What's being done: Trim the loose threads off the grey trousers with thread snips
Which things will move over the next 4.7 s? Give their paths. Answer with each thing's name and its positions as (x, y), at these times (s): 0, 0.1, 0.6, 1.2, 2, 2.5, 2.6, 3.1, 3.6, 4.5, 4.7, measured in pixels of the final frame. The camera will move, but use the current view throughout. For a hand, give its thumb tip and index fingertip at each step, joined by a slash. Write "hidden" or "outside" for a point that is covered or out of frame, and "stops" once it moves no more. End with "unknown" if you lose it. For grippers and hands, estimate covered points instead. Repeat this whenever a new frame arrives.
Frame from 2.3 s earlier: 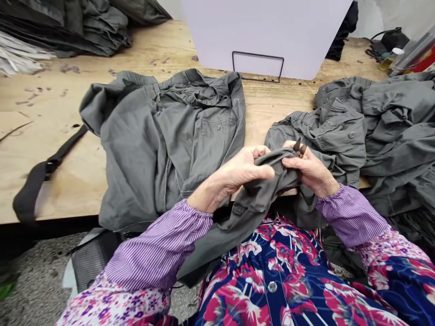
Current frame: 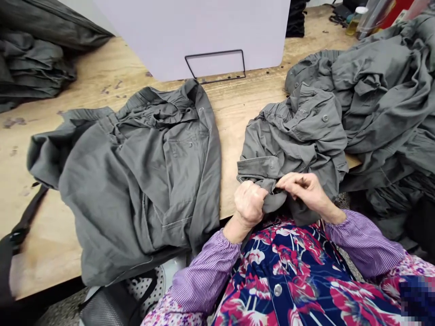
thread snips: (300, 183) (310, 177) (295, 179) (293, 188) (286, 198) (289, 186) (297, 176) (304, 168) (302, 173) (299, 182) (301, 187)
left hand: (263, 194)/(268, 196) (262, 199)/(268, 199) (267, 197)/(264, 203) (269, 210)/(272, 212) (271, 214)/(272, 218) (266, 217)/(269, 220) (264, 220)/(269, 222) (284, 221)/(278, 210) (264, 203)/(269, 208) (276, 206)/(277, 202) (268, 197)/(271, 200)
right hand: (285, 185)/(283, 190) (289, 181)/(289, 182) (279, 178)/(286, 187) (276, 192)/(283, 198) (287, 202)/(286, 198) (274, 190)/(281, 189) (282, 177)/(285, 177) (290, 172)/(292, 166) unknown

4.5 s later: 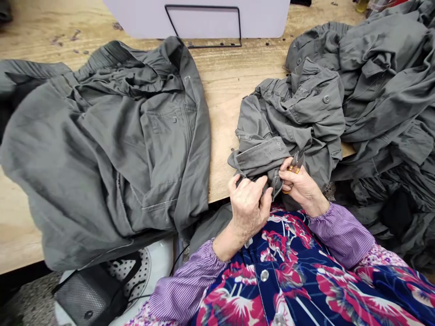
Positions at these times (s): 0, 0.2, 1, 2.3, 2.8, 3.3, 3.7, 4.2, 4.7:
grey trousers: (288, 131) (288, 130) (289, 132) (282, 136) (282, 132) (286, 134) (285, 134) (283, 138) (282, 137)
thread snips: (294, 167) (296, 172) (303, 175) (279, 170) (266, 178) (295, 184) (297, 182) (268, 147) (266, 182)
left hand: (269, 191)/(270, 187) (260, 182)/(263, 184) (271, 187)/(280, 183) (258, 183)/(247, 173) (245, 187)/(250, 187) (243, 188)/(250, 184) (245, 182)/(257, 184) (245, 166)/(244, 161) (242, 163)/(239, 162)
right hand: (279, 172)/(283, 171) (285, 174)/(286, 170) (288, 172)/(291, 168) (273, 167)/(267, 169) (258, 183)/(255, 165) (277, 179)/(279, 179) (283, 172)/(282, 167) (253, 154)/(255, 139) (265, 178)/(268, 186)

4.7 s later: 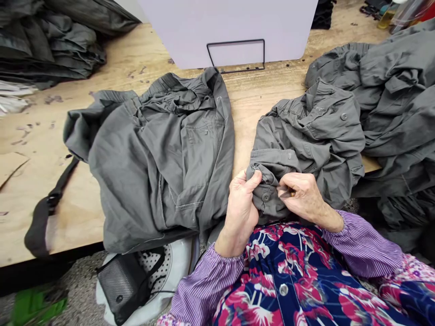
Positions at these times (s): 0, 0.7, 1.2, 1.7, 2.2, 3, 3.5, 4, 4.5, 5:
thread snips: (285, 191) (300, 171) (297, 166) (307, 172) (300, 206) (301, 174) (297, 177) (297, 191) (293, 191) (289, 182)
left hand: (265, 172)/(262, 170) (274, 183)/(265, 167) (273, 178)/(263, 163) (269, 168)/(265, 161) (262, 158)/(264, 155) (280, 177)/(270, 161) (271, 181)/(262, 167) (262, 171)/(259, 165) (264, 174)/(261, 165) (259, 171)/(264, 167)
right hand: (284, 187)/(288, 195) (292, 171)/(293, 176) (289, 166)/(289, 170) (286, 171)/(287, 172) (285, 201)/(291, 212) (284, 181)/(289, 184) (277, 187)/(285, 181) (276, 195)/(280, 191) (290, 189)/(288, 194) (285, 181)/(285, 186)

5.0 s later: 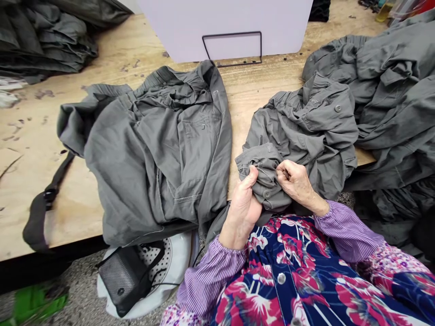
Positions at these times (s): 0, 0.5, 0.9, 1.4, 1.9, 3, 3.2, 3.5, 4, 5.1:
thread snips: (285, 175) (287, 179) (290, 174) (289, 172) (293, 186) (292, 169) (293, 154) (290, 154) (289, 152) (287, 150)
left hand: (256, 163)/(261, 159) (259, 162)/(256, 158) (273, 178)/(263, 164) (273, 174)/(264, 160) (272, 174)/(263, 161) (257, 167)/(256, 163) (265, 175)/(257, 162) (257, 184)/(252, 177) (257, 163)/(262, 168) (258, 164)/(261, 171)
right hand: (281, 173)/(281, 178) (276, 179)/(279, 185) (276, 177)/(282, 184) (277, 177)/(281, 181) (276, 184)/(280, 190) (283, 173)/(282, 168) (280, 158)/(281, 152) (277, 160)/(283, 163) (276, 159)/(277, 161) (276, 157)/(278, 160)

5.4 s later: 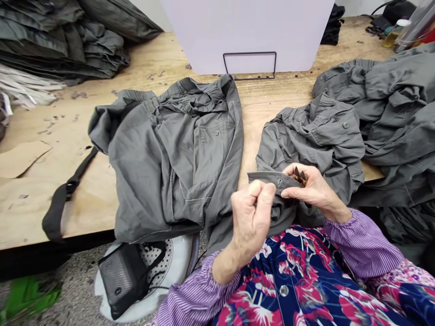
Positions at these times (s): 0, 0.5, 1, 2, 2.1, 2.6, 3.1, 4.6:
grey trousers: (306, 158) (308, 164) (309, 164) (246, 178) (248, 178) (281, 180) (292, 171) (297, 175)
thread snips: (299, 177) (298, 226) (296, 224) hidden hidden hidden (331, 144) (309, 161)
left hand: (268, 184)/(268, 202) (277, 182)/(277, 177) (278, 187)/(282, 188) unknown
right hand: (282, 191)/(284, 182) (283, 220)/(284, 216) (288, 209)/(285, 208) (292, 140)/(295, 134) (281, 143)/(286, 134) (339, 138)/(346, 141) (322, 146)/(318, 143) (309, 165)/(308, 162)

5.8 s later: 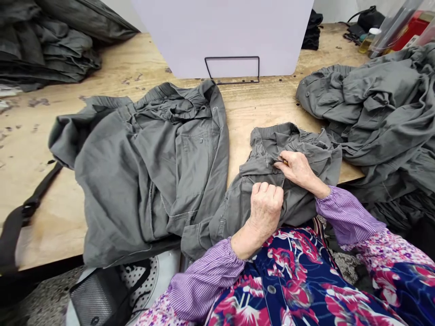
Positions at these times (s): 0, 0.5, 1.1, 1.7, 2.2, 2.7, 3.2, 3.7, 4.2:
grey trousers: (279, 181) (276, 184) (278, 185) (269, 185) stops
thread snips: (283, 161) (294, 149) (310, 141) (309, 174) (316, 158) (292, 182) (281, 189) (283, 194) (334, 212)
left hand: (277, 192)/(278, 198) (282, 200)/(276, 197) (276, 188)/(283, 188) (272, 190)/(277, 194) (274, 200)/(279, 205) (276, 201)/(279, 206) (281, 203)/(282, 207) (283, 206)/(283, 210) (263, 194)/(259, 192)
right hand: (275, 164)/(282, 168) (283, 154)/(289, 158) (291, 145)/(300, 153) (287, 178)/(284, 171) (298, 167)/(308, 175) (295, 190)/(290, 184) (283, 193)/(282, 191) (274, 195)/(275, 196) (318, 229)/(328, 228)

